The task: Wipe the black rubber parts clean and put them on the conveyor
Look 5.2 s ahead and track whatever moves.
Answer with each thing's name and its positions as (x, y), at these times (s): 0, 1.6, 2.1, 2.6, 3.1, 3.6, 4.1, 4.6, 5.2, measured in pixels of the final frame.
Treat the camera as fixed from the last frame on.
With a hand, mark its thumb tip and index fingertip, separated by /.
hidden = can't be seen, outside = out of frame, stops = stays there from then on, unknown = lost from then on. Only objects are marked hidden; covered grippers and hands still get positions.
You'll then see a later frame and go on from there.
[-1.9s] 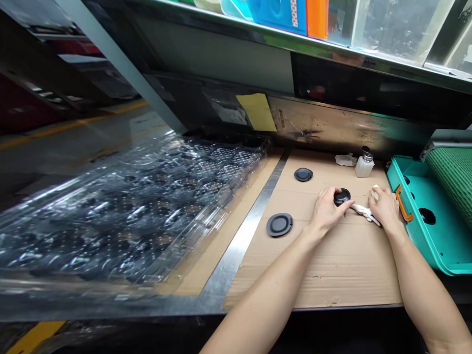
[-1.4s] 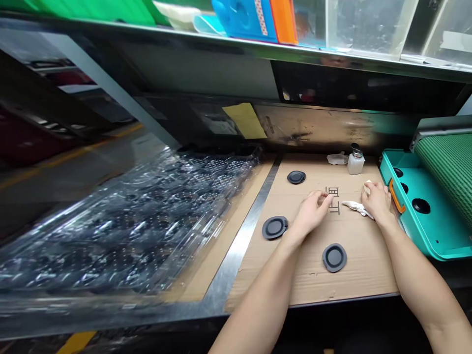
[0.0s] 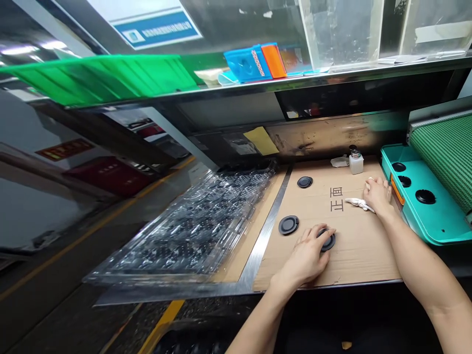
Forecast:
black round rubber part: (325, 239) hidden (293, 216) stops
black round rubber part: hidden outside outside (441, 147) (326, 190) (330, 187) (335, 190) (330, 193) (331, 192)
cream round sponge pad: (368, 183) (372, 182) (362, 184) (347, 186) (331, 188) (331, 189) (331, 192) (333, 187) (342, 192)
left hand: (330, 249)/(336, 230) (323, 213)/(320, 199) (409, 171)/(403, 171) (444, 145)/(434, 138) (330, 182)/(332, 184) (329, 183)/(338, 180) (331, 185)/(340, 182) (328, 186)/(335, 183) (327, 185)/(335, 184)

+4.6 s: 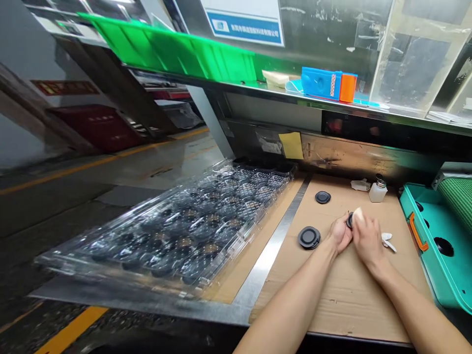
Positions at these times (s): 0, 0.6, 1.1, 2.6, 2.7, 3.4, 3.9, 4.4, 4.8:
black round rubber part: (352, 220) (353, 220) (356, 221) (353, 220) (353, 217) (351, 217) (361, 229) (360, 224) (361, 224)
cream round sponge pad: (358, 215) (364, 222) (357, 229) (380, 214) (388, 214) (395, 219) stops
twisted white cloth: (387, 241) (387, 241) (387, 241) (387, 241) (387, 241) (377, 222) (373, 225) (385, 185) (386, 180)
left hand: (350, 211)/(359, 211) (349, 210)/(358, 212) (353, 212)/(361, 215) (347, 210)/(357, 211) (347, 207)/(356, 208) (343, 207)/(358, 214) (358, 211)/(370, 227) (356, 208)/(366, 220) (359, 207)/(366, 219)
right hand: (356, 223)/(353, 215) (357, 228)/(363, 216) (358, 224)/(356, 221) (380, 214)/(383, 211) (387, 214)/(390, 209) (375, 222)/(373, 223) (368, 222)/(365, 223) (389, 187)/(387, 187) (391, 181)/(389, 182)

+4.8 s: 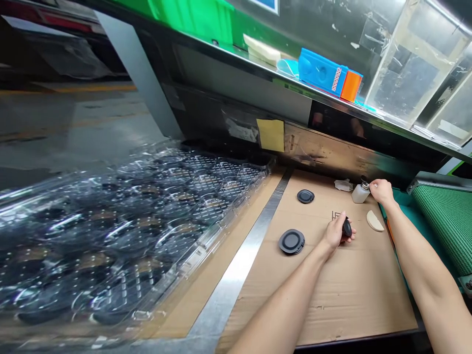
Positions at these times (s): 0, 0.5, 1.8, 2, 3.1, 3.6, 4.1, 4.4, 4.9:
twisted white cloth: (368, 184) (369, 182) (357, 226) (358, 226) hidden hidden hidden hidden hidden
left hand: (345, 210)/(350, 221) (345, 210)/(351, 222) (339, 208)/(349, 221) (340, 210)/(350, 230) (344, 214)/(351, 237) stops
right hand: (373, 186)/(370, 186) (372, 182)/(370, 183) (357, 217)/(355, 218) (351, 222)/(348, 224) (349, 227)/(348, 230) stops

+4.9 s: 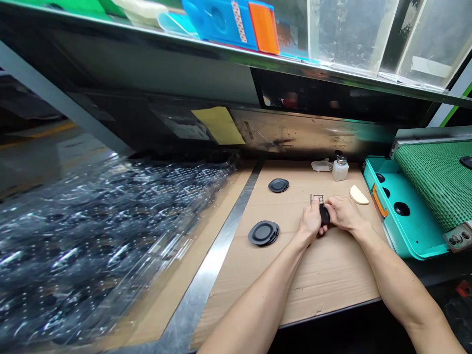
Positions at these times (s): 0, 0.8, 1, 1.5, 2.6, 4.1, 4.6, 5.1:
black round rubber part: (324, 214) (318, 209) (321, 212) (324, 216) (315, 204) stops
cream round sponge pad: (358, 195) (358, 195) (358, 195) (358, 195) (335, 194) (320, 212) (324, 196) (322, 194)
twisted white cloth: hidden (331, 204) (330, 205) (330, 209) hidden hidden (352, 225) (352, 225)
left hand: (317, 197)/(328, 215) (312, 196)/(327, 203) (315, 196)/(330, 207) (320, 196)/(331, 217) (307, 195)/(319, 195) (312, 195)/(322, 194) stops
right hand: (326, 205)/(326, 209) (327, 202)/(324, 203) (327, 204)/(324, 205) (329, 207)/(327, 210) (331, 199)/(333, 189) (321, 210)/(316, 209) (326, 200)/(325, 192) (323, 201)/(325, 192)

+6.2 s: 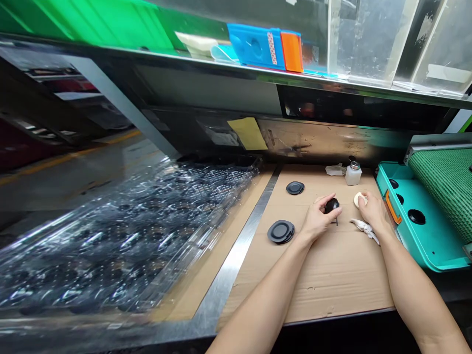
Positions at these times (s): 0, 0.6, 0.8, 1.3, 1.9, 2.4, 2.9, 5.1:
black round rubber part: (331, 206) (335, 208) (336, 207) (334, 219) (331, 218) (336, 213) (336, 213) (294, 186)
left hand: (338, 206)/(333, 192) (346, 218)/(336, 194) (347, 217)/(339, 198) (336, 207)/(338, 209) (341, 223)/(335, 201) (330, 200)/(348, 202) (331, 198)/(351, 204) (464, 171)/(453, 166)

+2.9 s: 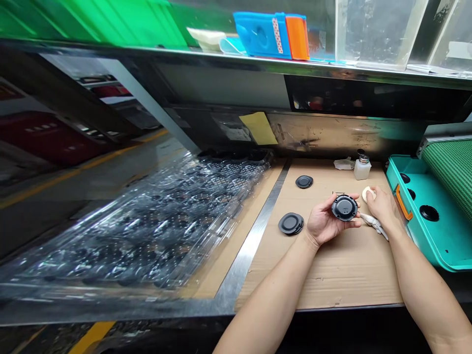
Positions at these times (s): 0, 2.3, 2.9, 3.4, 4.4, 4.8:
black round rubber part: (344, 207) (304, 180) stops
black round rubber part: hidden outside (341, 202) (338, 198) stops
cream round sponge pad: (367, 194) hidden (346, 194) (343, 189) (344, 201) (345, 203)
left hand: (339, 192)/(359, 198) outside (336, 194)/(346, 191) (333, 190)/(345, 186) (333, 190)/(343, 189) (335, 190)/(343, 191)

